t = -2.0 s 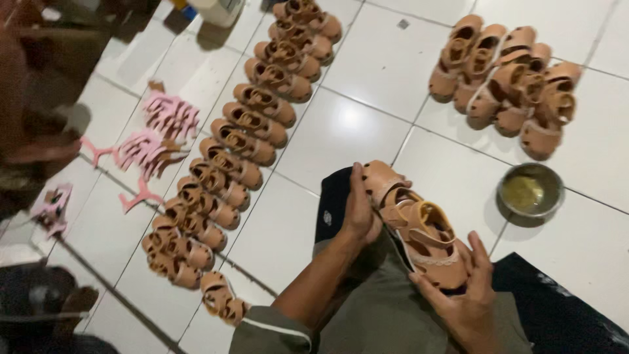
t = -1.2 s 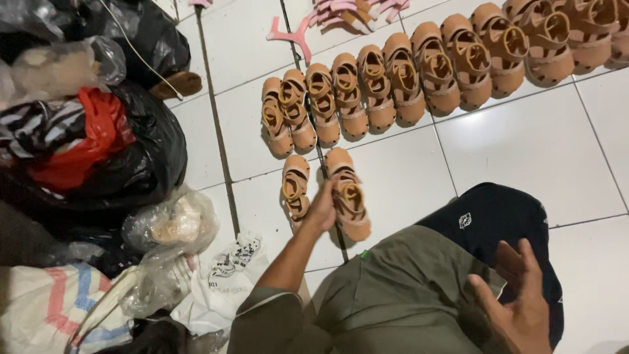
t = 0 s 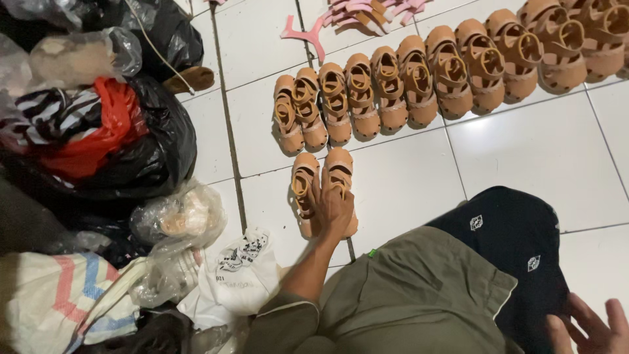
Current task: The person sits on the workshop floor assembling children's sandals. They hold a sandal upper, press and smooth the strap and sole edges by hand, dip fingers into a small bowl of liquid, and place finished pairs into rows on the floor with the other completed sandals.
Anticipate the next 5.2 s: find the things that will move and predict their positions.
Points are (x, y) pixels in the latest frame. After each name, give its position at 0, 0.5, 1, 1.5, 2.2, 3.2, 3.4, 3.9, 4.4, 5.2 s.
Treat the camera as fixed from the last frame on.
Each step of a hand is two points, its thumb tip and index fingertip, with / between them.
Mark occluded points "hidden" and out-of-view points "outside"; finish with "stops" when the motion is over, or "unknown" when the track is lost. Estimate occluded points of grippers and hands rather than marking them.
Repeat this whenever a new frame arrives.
nested pair of tan sandals: (339, 192) (332, 187) (397, 203) stops
tan child's sandal: outside outside outside outside outside (626, 212) outside outside outside outside
tan child's sandal: outside outside outside outside outside (611, 301) outside outside outside outside
left hand: (346, 191)/(342, 195) (348, 188)/(336, 188) (519, 210)/(512, 211) outside (615, 272)/outside outside outside outside outside outside
right hand: (553, 308)/(613, 302) (551, 311)/(607, 300) outside outside outside outside outside outside outside outside

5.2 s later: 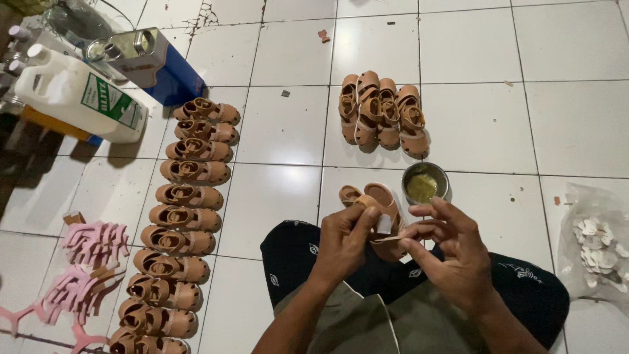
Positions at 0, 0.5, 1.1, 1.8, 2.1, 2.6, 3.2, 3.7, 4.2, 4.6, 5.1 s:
tan child's sandal: (383, 224) (391, 228) (391, 232) (363, 251) (349, 258) (345, 246) (368, 236) (357, 252) (363, 255) (366, 248) (362, 250)
left hand: (375, 208)/(376, 226) (386, 222)/(385, 240) (365, 212)/(370, 226) (358, 229)/(356, 219) (336, 228)/(350, 227) (328, 217)/(347, 217) (354, 217)/(357, 200) (334, 227)/(352, 207) (340, 229)/(355, 209) (347, 225)/(355, 204) (354, 225)/(352, 211)
right hand: (408, 246)/(436, 200) (407, 242)/(432, 191) (392, 249)/(421, 194) (382, 239)/(399, 204) (411, 197)/(424, 175) (406, 194)/(417, 188) (375, 227)/(398, 185) (430, 251)/(379, 235) (431, 250)/(377, 234) (429, 253)/(381, 232) (395, 288)/(386, 238)

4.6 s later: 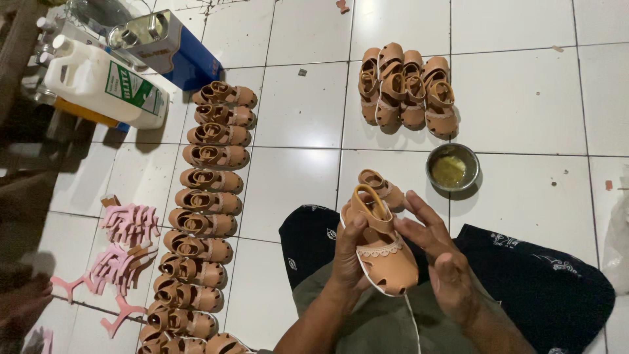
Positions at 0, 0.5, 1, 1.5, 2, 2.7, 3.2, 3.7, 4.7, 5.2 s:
tan child's sandal: (379, 243) (379, 243) (379, 247) (363, 242) (353, 244) (329, 171) (316, 178) stops
tan child's sandal: (381, 188) (381, 188) (381, 188) (381, 188) (381, 188) (378, 186) (379, 190) (397, 203) (404, 221) (392, 219)
left hand: (360, 218)/(369, 195) (367, 219)/(366, 201) (368, 219)/(372, 207) (343, 220)/(356, 208) (320, 209)/(359, 209) (303, 152)/(307, 153) (350, 176)/(347, 175) (389, 217)/(369, 180) (374, 199)/(395, 183) (356, 201)/(388, 188)
right hand: (448, 252)/(396, 225) (409, 285)/(402, 232) (422, 288)/(401, 242) (439, 219)/(447, 185) (422, 174)/(437, 157) (373, 192)/(394, 144) (377, 199)/(397, 170) (417, 223)/(447, 175) (421, 215)/(463, 161) (393, 222)/(436, 182)

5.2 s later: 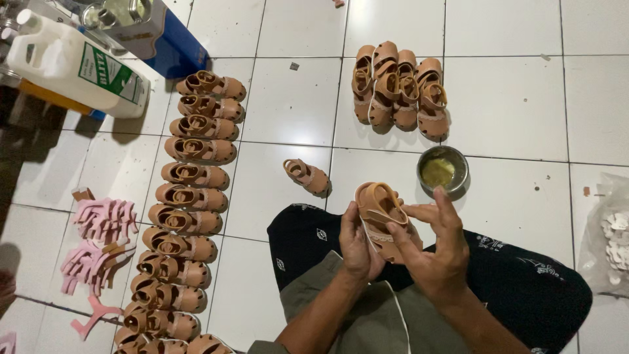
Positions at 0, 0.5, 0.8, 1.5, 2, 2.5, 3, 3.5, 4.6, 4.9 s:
tan child's sandal: (387, 222) (393, 232) (394, 231) (401, 224) (405, 225) (402, 227) (394, 216) (363, 230) (379, 219) (380, 228)
left hand: (352, 204)/(385, 192) (379, 207)/(382, 197) (390, 202)/(387, 198) (400, 201)/(392, 186) (405, 211)/(394, 190) (411, 221)/(392, 192) (393, 209)/(380, 189) (337, 202)/(370, 203) (339, 189)/(381, 187) (339, 197)/(377, 192)
right hand: (391, 228)/(438, 189) (406, 228)/(415, 200) (410, 245)/(417, 227) (429, 241)/(445, 206) (430, 240)/(448, 208) (426, 242)/(449, 204) (406, 231)/(447, 195) (417, 187)/(426, 164) (448, 243)/(399, 205) (458, 259)/(395, 219)

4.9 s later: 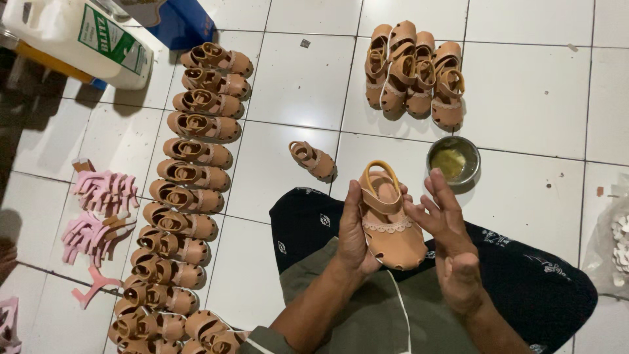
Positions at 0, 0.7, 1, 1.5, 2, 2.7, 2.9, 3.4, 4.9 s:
tan child's sandal: (313, 160) (313, 160) (313, 160) (313, 160) (313, 160) (313, 160) (311, 160) (342, 155) (360, 176)
tan child's sandal: (390, 217) (394, 215) (390, 215) (389, 216) (390, 218) (406, 211) (423, 210) (453, 202) (400, 214)
left hand: (349, 183)/(389, 180) (356, 183)/(383, 178) (357, 182)/(377, 180) (361, 179)/(377, 185) (369, 180)/(381, 190) (364, 184)/(371, 175) (350, 163)/(308, 159) (348, 161)/(328, 148) (319, 161)/(335, 169)
right hand: (475, 255)/(407, 209) (435, 263)/(406, 205) (406, 269)/(404, 207) (416, 275)/(406, 214) (422, 265)/(409, 212) (396, 242)/(431, 194) (416, 238)/(443, 201) (453, 228)/(485, 201) (401, 248)/(434, 191)

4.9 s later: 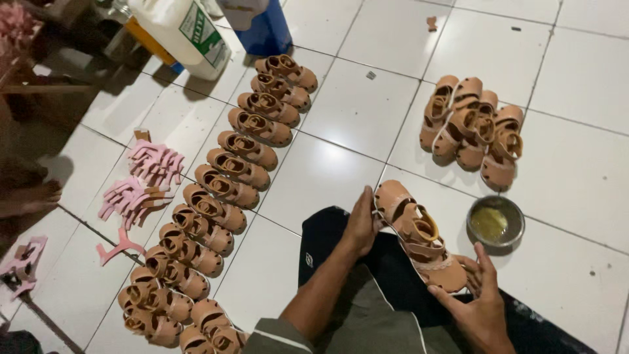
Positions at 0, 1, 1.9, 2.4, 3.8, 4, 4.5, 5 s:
tan child's sandal: (401, 210) (338, 90) stops
tan child's sandal: (432, 258) (369, 102) stops
tan child's sandal: (453, 134) (453, 134) (454, 132) (456, 130) (411, 205) (407, 223) (392, 246) (388, 240)
tan child's sandal: (467, 96) (467, 96) (466, 92) (468, 91) hidden hidden (416, 209) (416, 209)
left hand: (369, 186)/(382, 197) (325, 78)/(315, 85) (349, 154)/(350, 153) (372, 181)/(372, 179) (403, 201)/(404, 161) (397, 197)/(406, 179) (399, 215)/(411, 209) (388, 198)/(406, 202)
right hand: (433, 291)/(479, 244) (364, 100)/(376, 66) (436, 123)/(461, 93) (460, 104)/(491, 73) (450, 221)/(429, 209) (450, 234)/(485, 197) (482, 229)/(502, 207) (466, 221)/(485, 206)

